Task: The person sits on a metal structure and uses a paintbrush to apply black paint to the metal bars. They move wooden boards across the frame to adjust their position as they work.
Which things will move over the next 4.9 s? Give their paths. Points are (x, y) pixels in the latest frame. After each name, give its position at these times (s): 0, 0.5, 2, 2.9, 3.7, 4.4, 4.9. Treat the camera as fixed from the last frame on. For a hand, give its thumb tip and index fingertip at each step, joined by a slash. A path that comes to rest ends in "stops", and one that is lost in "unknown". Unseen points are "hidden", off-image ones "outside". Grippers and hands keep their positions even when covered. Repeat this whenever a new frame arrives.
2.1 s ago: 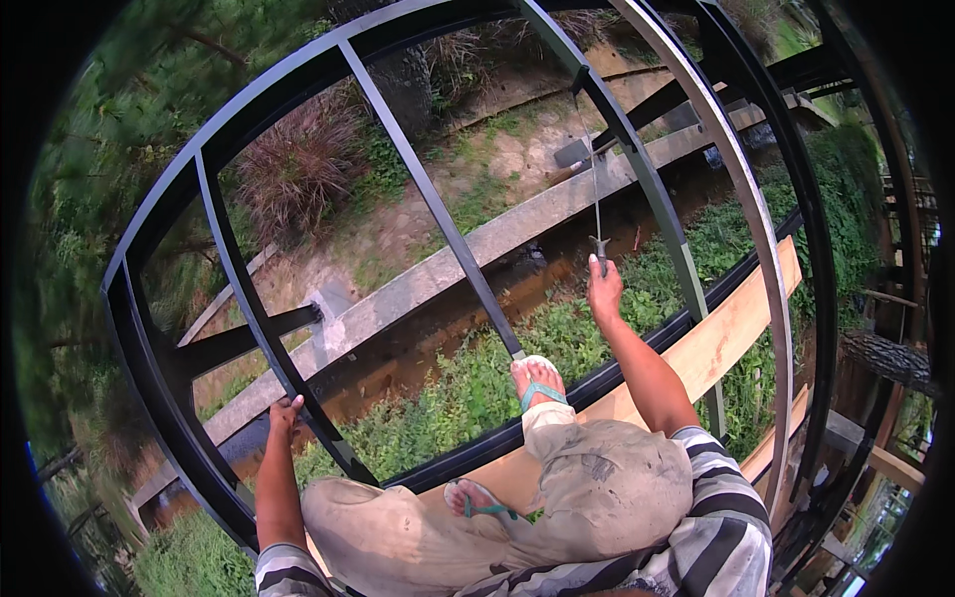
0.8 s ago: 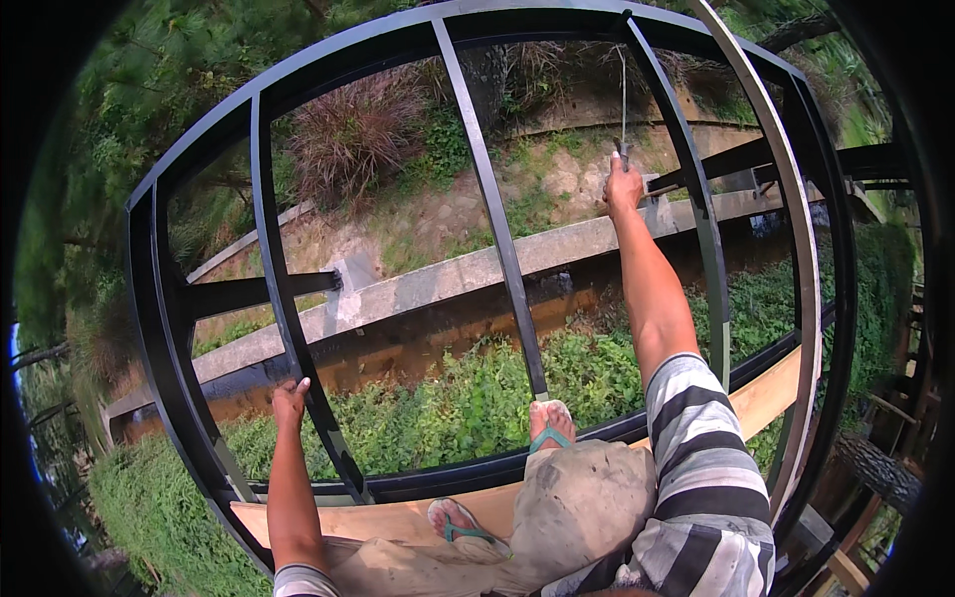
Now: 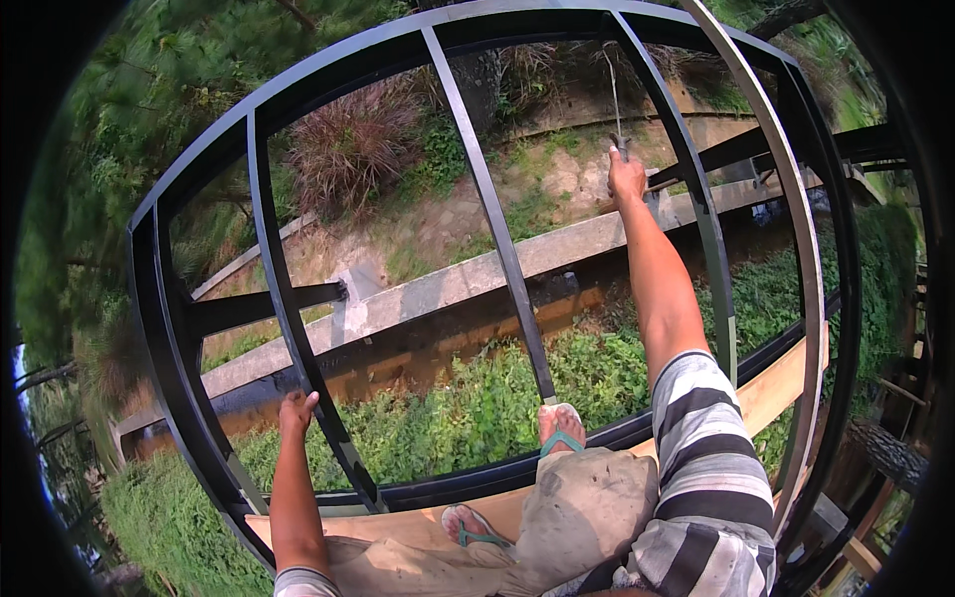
long-handled mini paint roller: (616, 99) (625, 108) (676, 298) (681, 381) (687, 392) (688, 385) (713, 436)
left hand: (316, 394)/(298, 392) (319, 393)/(299, 391) (312, 387)/(291, 381) (302, 372)/(282, 370) stops
right hand: (612, 146)/(618, 163) (619, 168)/(620, 182) (651, 389)/(644, 398) (641, 464)/(636, 468) (646, 483)/(641, 488) (652, 473)/(644, 480) (690, 525)/(698, 525)

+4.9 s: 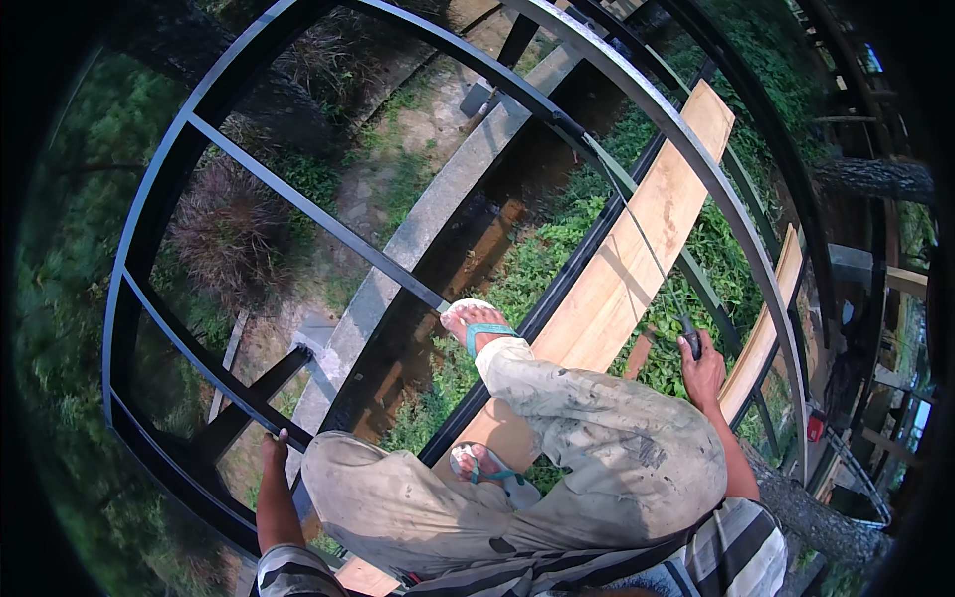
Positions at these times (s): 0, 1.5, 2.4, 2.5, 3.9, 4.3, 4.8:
long-handled mini paint roller: (645, 242) (617, 260) (583, 229) (571, 221) (576, 228) (575, 196) (535, 201)
left hand: (286, 428)/(270, 434) (284, 427)/(265, 433) (279, 431)/(263, 438) (278, 432)/(262, 439) (284, 435)/(266, 438) (289, 428)/(272, 432) (302, 419)/(280, 420)
right hand: (684, 340)/(696, 335) (634, 369)/(637, 375) (605, 323)/(615, 325) (603, 320)/(614, 322) (614, 323)/(621, 333) (617, 307)/(621, 318) (607, 323)/(614, 333)

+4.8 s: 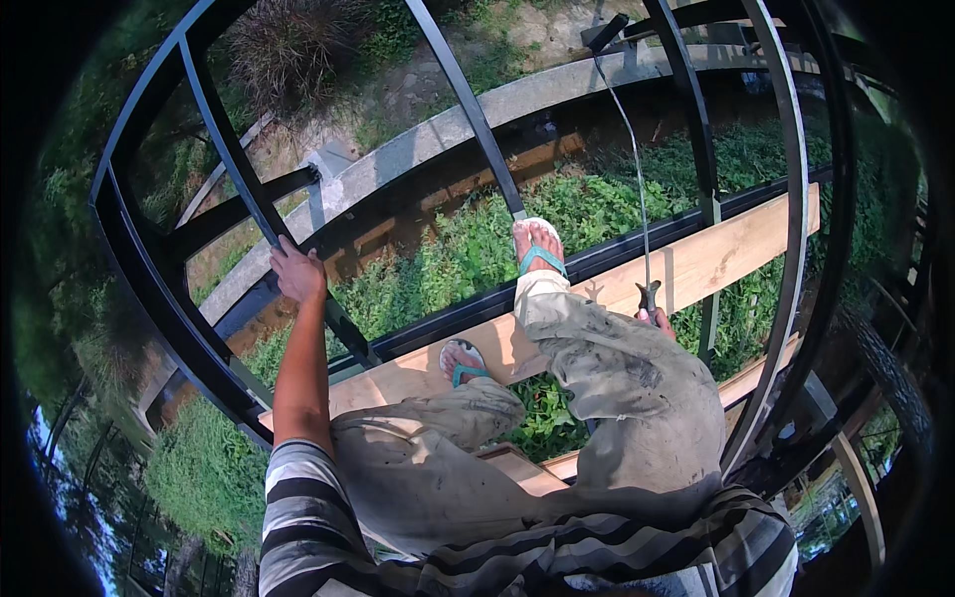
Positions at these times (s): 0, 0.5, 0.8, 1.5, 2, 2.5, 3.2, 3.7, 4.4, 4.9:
long-handled mini paint roller: (640, 176) (671, 261) (656, 303) (621, 380) (610, 366) (613, 363) (631, 342) (626, 382) (619, 331) (571, 341)
left hand: (309, 252)/(285, 246) (462, 390)/(457, 393) (489, 505)/(472, 487) (536, 519)/(518, 505) (531, 515)/(509, 502) (531, 509)/(507, 495) (564, 505)/(538, 493) (554, 513)/(535, 504) (537, 514)/(524, 501) (536, 517)/(524, 501)
right hand: (638, 308)/(637, 319) (715, 404)/(710, 412) (698, 452)/(712, 431) (660, 466)/(672, 449) (649, 453)/(658, 436) (647, 447)/(654, 432) (658, 408)/(648, 439) (654, 441)/(644, 472) (670, 415)/(679, 421) (734, 407)/(682, 373)

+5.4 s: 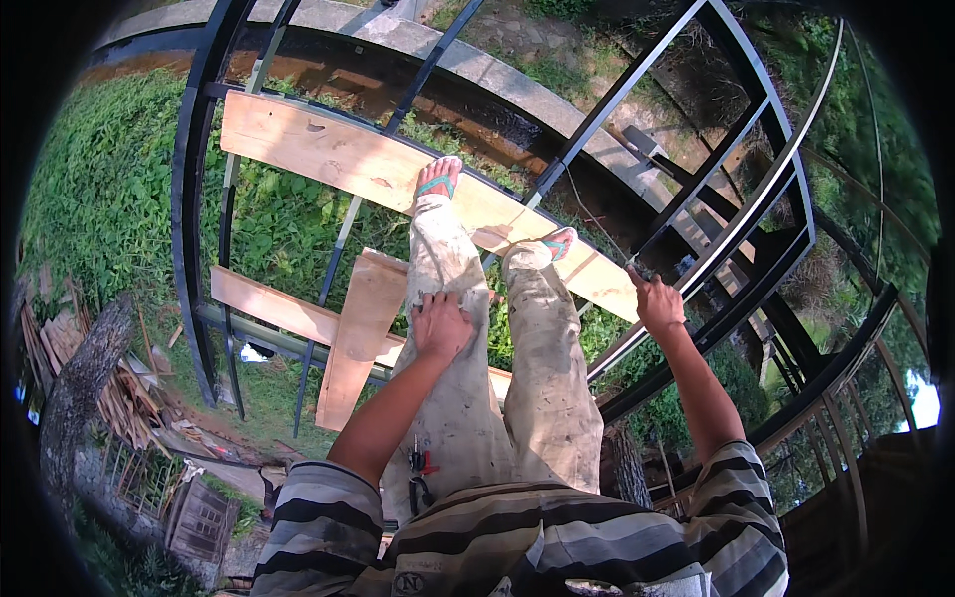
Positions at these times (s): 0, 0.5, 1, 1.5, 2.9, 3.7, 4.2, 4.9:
long-handled mini paint roller: (594, 221) (590, 219) (591, 224) (585, 215) (571, 240) (619, 173) (624, 206) (447, 169)
right hand: (645, 287)/(631, 265) (630, 283)/(617, 259) (627, 283)/(615, 258) (614, 270)/(605, 253) (566, 293)/(567, 274) (607, 227)/(609, 212) (596, 260)/(601, 246) (448, 227)/(445, 213)

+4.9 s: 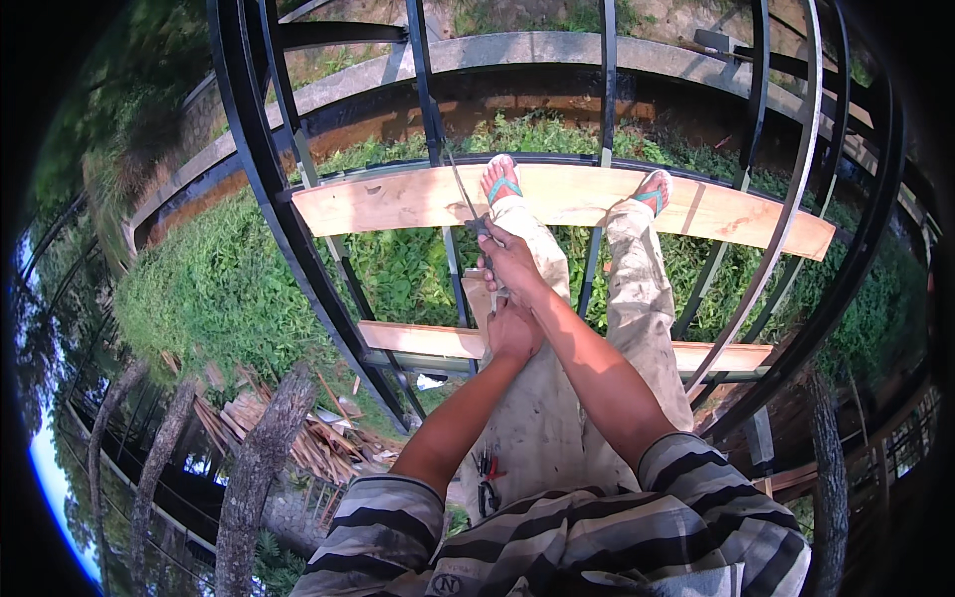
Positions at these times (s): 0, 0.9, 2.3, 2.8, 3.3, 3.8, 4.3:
long-handled mini paint roller: (460, 184) (452, 164) (472, 202) (451, 197) (435, 169) (330, 217) (287, 206)
left hand: (539, 313)/(526, 301) (529, 316)/(519, 297) (503, 315)/(495, 290) (509, 314)/(499, 306) (443, 304)/(437, 293) (422, 302)/(416, 291) (398, 307)/(397, 298)
right hand: (483, 237)/(486, 221) (459, 213)/(466, 196) (485, 271)/(493, 242) (463, 239)/(471, 226) (462, 230)/(472, 204) (341, 239)/(352, 219) (294, 225)/(302, 215)

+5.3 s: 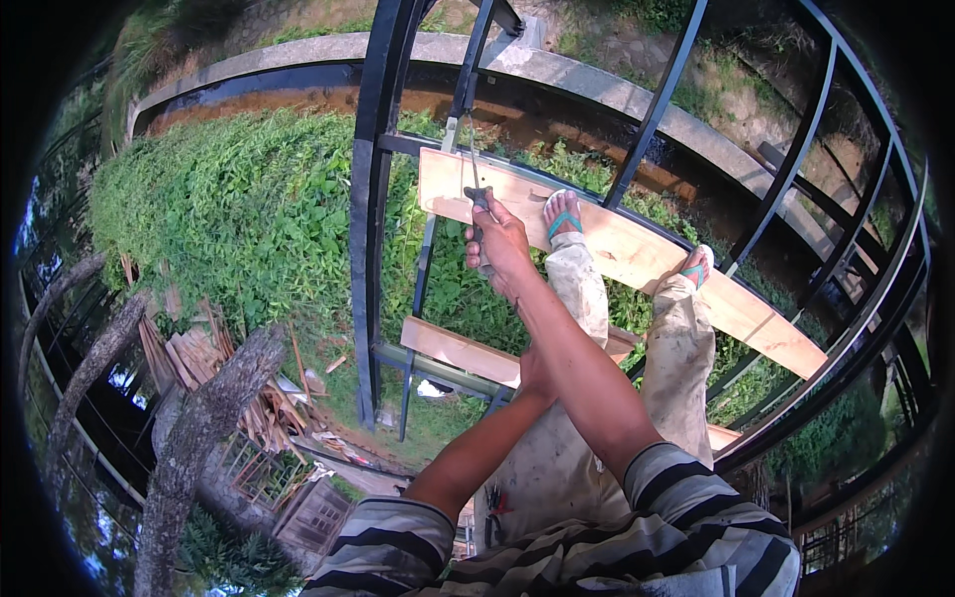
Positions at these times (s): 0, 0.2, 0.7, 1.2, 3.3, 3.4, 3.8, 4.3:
long-handled mini paint roller: (475, 172) (482, 161) (494, 170) (489, 199) (427, 224) (426, 225) (440, 202) (499, 152)
left hand: (575, 361)/(564, 341) (576, 360)/(565, 341) (574, 356)/(565, 339) (576, 359)/(563, 344) (568, 351)/(564, 343) (567, 351)/(563, 343) (572, 349)/(567, 338) (550, 295)/(540, 289)
right hand: (475, 204)/(478, 192) (481, 197)/(484, 185) (497, 215)/(503, 202) (497, 262)/(508, 238) (411, 309)/(418, 272) (412, 306)/(419, 269) (443, 292)/(442, 250) (612, 373)/(627, 311)

